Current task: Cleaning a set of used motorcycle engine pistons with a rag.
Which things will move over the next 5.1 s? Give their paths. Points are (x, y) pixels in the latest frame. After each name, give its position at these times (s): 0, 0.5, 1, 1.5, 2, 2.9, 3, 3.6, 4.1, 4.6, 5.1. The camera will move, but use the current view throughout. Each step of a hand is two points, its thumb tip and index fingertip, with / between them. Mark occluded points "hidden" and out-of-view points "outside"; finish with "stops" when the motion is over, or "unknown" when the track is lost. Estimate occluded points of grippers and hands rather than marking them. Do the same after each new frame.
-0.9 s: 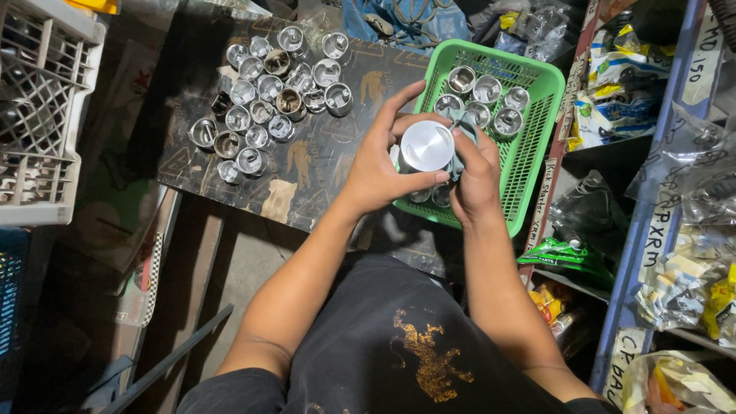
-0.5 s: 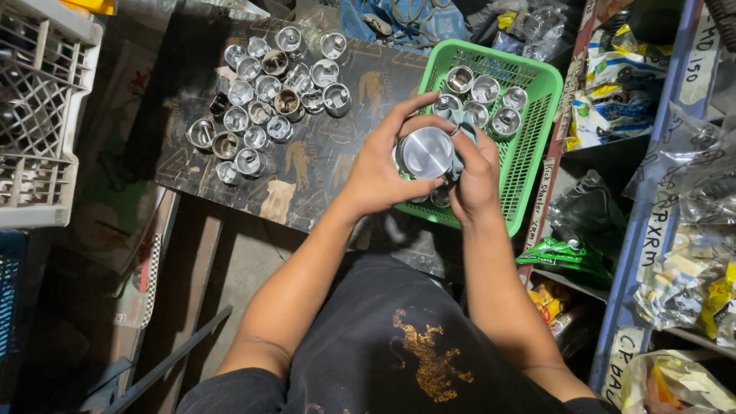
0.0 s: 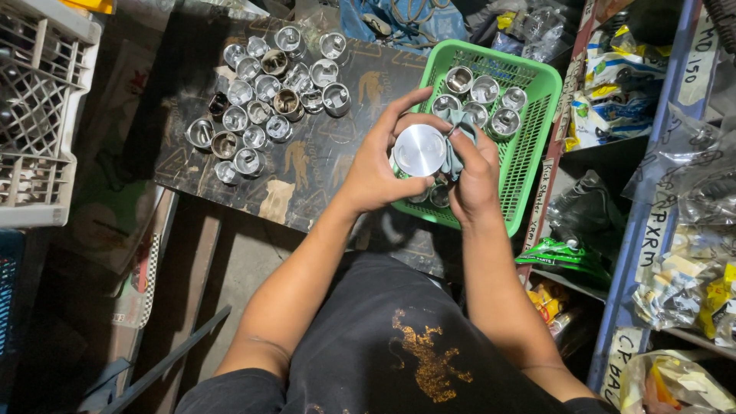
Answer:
silver engine piston: (420, 151) (421, 153) (420, 165) (402, 157) (403, 177) (414, 163) (400, 141) (432, 157) (414, 153) (421, 156) (408, 161)
blue-grey rag: (458, 140) (457, 137) (481, 130) (424, 135) (417, 161) (454, 142) (458, 141) (447, 153) (435, 138) (436, 167) (423, 130)
left hand: (434, 181)/(430, 90) (444, 188)/(441, 104) (436, 196)/(443, 115) (432, 176)/(415, 90) (420, 204)/(419, 108) (439, 190)/(430, 130) (425, 143)/(414, 109) (430, 150)/(423, 153) (419, 150)/(407, 146) (415, 149)/(416, 165) (411, 165)/(400, 134)
right hand: (453, 129)/(444, 121) (449, 125)/(442, 126) (495, 121)/(496, 118) (439, 149)/(445, 133) (398, 188)/(412, 155) (446, 135)/(450, 118) (473, 126)/(455, 108) (447, 133)/(422, 138) (426, 146)/(449, 119) (431, 172)/(426, 149) (425, 137)/(419, 125)

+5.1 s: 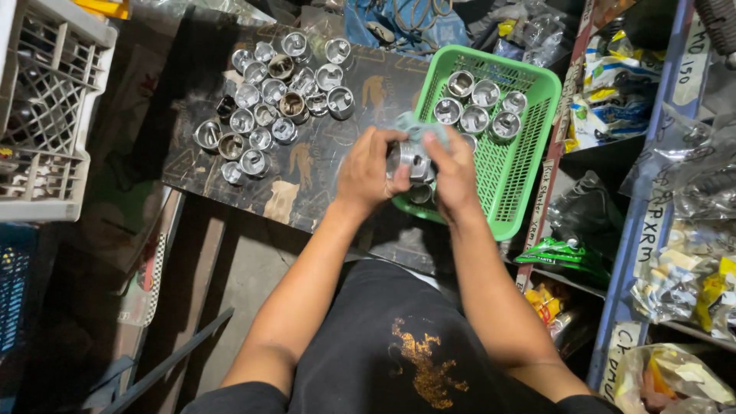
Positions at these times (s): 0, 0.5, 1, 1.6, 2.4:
silver engine piston: (408, 162) (406, 153) (406, 150) (414, 134) (399, 156)
blue-grey rag: (423, 132) (428, 148) (429, 139) (453, 134) (421, 153)
left hand: (411, 167)/(400, 136) (411, 158)/(403, 147) (414, 154)/(403, 131) (392, 121)/(396, 127) (397, 134)/(407, 141)
right hand: (425, 138)/(419, 127) (418, 137)/(421, 140) (416, 150)/(414, 132) (465, 112)/(460, 107) (444, 181)/(413, 146)

